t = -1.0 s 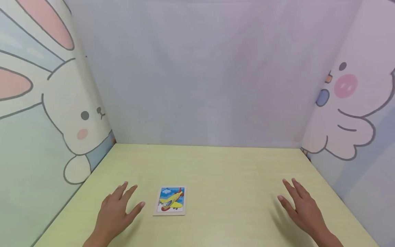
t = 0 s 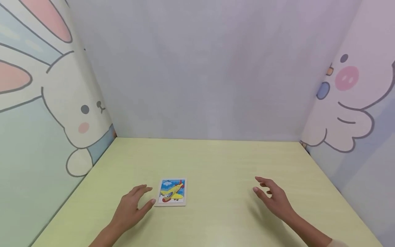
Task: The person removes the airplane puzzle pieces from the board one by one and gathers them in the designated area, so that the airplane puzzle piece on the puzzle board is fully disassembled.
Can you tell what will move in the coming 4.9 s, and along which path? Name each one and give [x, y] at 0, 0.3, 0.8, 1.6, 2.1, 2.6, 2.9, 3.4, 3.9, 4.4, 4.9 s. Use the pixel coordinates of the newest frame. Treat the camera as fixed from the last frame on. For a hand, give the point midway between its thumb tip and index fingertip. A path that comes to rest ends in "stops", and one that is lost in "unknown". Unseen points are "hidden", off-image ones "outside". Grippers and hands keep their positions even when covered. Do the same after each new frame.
left hand: [151, 198] [156, 199] [158, 204] [165, 207] [169, 207] [171, 209] [170, 209] [169, 209] [168, 209] [167, 211] [166, 213]
right hand: [258, 185] [249, 184] [237, 183] [224, 173] [209, 173] [194, 173] [186, 174] [171, 178] [167, 182] [165, 184] [164, 186]

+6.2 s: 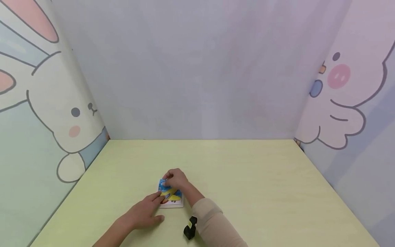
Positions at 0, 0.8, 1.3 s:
blue puzzle piece with white cloud: [163, 183] [175, 181] [188, 179]
right hand: [162, 184] [174, 181] [188, 178]

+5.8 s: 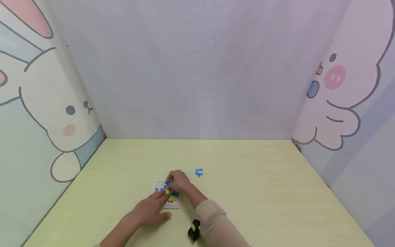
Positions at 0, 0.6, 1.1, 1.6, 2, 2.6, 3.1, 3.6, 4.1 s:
blue sky puzzle piece with side tabs: [167, 185] [167, 185] [167, 184] [167, 184] [167, 185] [166, 185] [168, 182] [179, 179] [192, 178]
right hand: [166, 189] [167, 187] [167, 188] [167, 187] [167, 187] [166, 186] [167, 183] [179, 181] [194, 179]

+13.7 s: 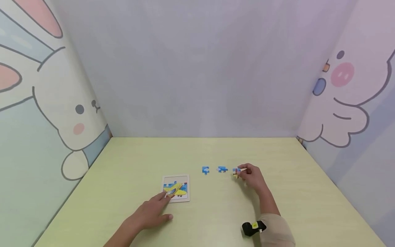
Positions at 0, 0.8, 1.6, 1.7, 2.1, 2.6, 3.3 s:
right hand: [239, 172] [243, 169] [240, 170] [238, 171] [222, 173] [203, 176] [182, 182]

